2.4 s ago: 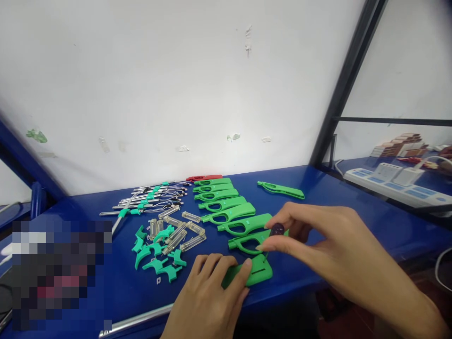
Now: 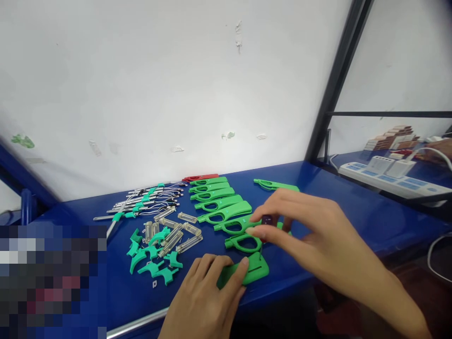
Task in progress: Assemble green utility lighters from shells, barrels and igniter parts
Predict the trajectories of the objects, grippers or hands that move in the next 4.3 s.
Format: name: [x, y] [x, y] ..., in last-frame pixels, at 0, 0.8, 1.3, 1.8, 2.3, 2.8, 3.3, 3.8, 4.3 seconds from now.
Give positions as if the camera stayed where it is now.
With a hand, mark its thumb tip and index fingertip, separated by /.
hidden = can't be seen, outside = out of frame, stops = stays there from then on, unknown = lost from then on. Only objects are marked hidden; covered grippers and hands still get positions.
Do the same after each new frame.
assembled green utility lighter: [226, 277] [213, 277] [205, 277] [325, 156] [326, 185] [320, 183] stops
small screwdriver: [267, 224] hidden hidden hidden hidden hidden [287, 218] stops
green shell half, open side up: [275, 187] [275, 187] [275, 187] [275, 187] [275, 187] [275, 187] [275, 187] [280, 191] [283, 194]
green shell half, cover: [276, 185] [276, 185] [276, 185] [276, 185] [276, 185] [276, 185] [276, 185] [280, 187] [284, 190]
right hand: [251, 225]/[255, 229] [256, 246]/[250, 230] [257, 319]/[242, 292] [331, 173]/[337, 175] [332, 196]/[334, 196] unknown

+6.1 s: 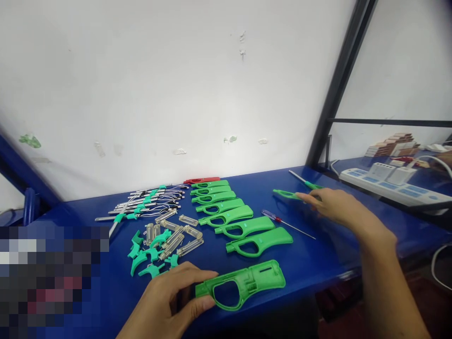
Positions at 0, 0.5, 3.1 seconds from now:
green shell half, cover: [295, 197] [296, 203] [294, 206]
metal barrel with teal collar and igniter: [119, 218] [119, 218] [182, 300]
left hand: [212, 292]/[216, 278] [183, 267]/[192, 254] [183, 307]/[196, 286]
right hand: [295, 195]/[308, 208] [293, 198]/[302, 202] [259, 291]/[251, 282]

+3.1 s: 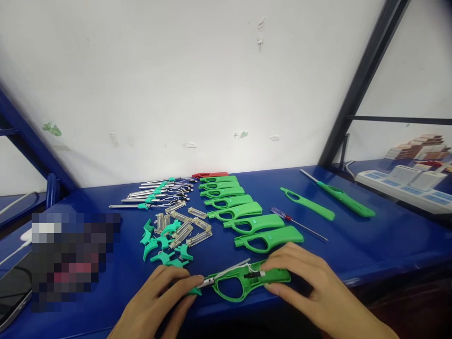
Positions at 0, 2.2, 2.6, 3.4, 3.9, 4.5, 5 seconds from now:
metal barrel with teal collar and igniter: [192, 287] [186, 287] [182, 286] [182, 287] [180, 286] [186, 281] [186, 281]
teal plastic trigger: [177, 264] [177, 264] [177, 264] [177, 264] [177, 264] [178, 263] [207, 273]
left hand: [193, 293]/[206, 275] [173, 301]/[206, 277] [171, 302]/[206, 277] [166, 303]/[204, 275] unknown
right hand: [268, 285]/[260, 277] [269, 284]/[261, 277] [269, 284]/[260, 276] [265, 278]/[255, 271] [256, 277]/[255, 281] [257, 274]/[255, 277] [258, 272]/[256, 275]

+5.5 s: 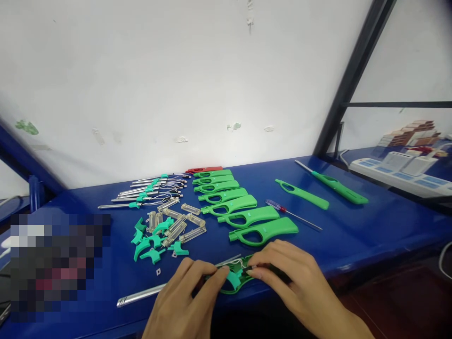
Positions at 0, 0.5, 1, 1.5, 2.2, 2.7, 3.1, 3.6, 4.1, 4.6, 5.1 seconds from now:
metal barrel with teal collar and igniter: [167, 287] [167, 287] [167, 287] [167, 287] [173, 283] [175, 277] [177, 275] [179, 272] [178, 273] [175, 284] [175, 282]
teal plastic trigger: [234, 279] [238, 275] [234, 274] [237, 274] [239, 271] [239, 271] [239, 272] [238, 271] [238, 271] [239, 275] [239, 275]
left hand: [202, 281]/[225, 266] [210, 279]/[232, 264] [205, 282]/[228, 266] [208, 279]/[232, 265] [217, 262]/[233, 264] [218, 265]/[234, 266] [218, 263]/[233, 265] [208, 262]/[236, 260] [208, 266]/[234, 258] [226, 281]/[238, 264] [227, 283]/[239, 268]
right hand: [252, 266]/[250, 270] [252, 267]/[251, 271] [253, 267]/[251, 271] [251, 272]/[249, 273] [252, 271]/[248, 271] [253, 269]/[251, 273] [254, 268]/[251, 272] [254, 271]/[251, 271] [252, 273]/[249, 272] stops

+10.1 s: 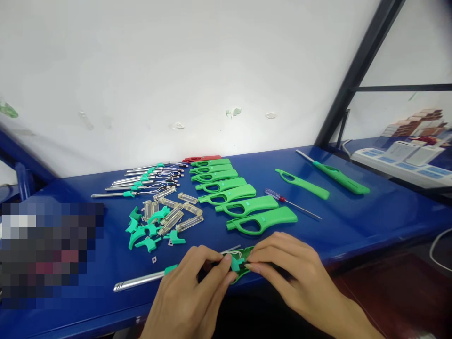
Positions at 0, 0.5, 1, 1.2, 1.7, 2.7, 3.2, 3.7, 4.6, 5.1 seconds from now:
left hand: [224, 272]/[234, 259] [223, 270]/[233, 260] [229, 269]/[230, 250] [226, 268]/[231, 256] [221, 269]/[230, 256] [222, 269]/[233, 256] [222, 274]/[233, 257] [218, 274]/[231, 258] [229, 279]/[233, 277] [232, 272]/[240, 261]
right hand: [252, 263]/[249, 266] [251, 262]/[249, 264] [252, 261]/[250, 266] [250, 261]/[250, 264] [248, 264]/[247, 265] [251, 266]/[243, 264] [248, 274]/[248, 270] [249, 275]/[242, 245] [244, 275]/[240, 260] [247, 278]/[241, 258]

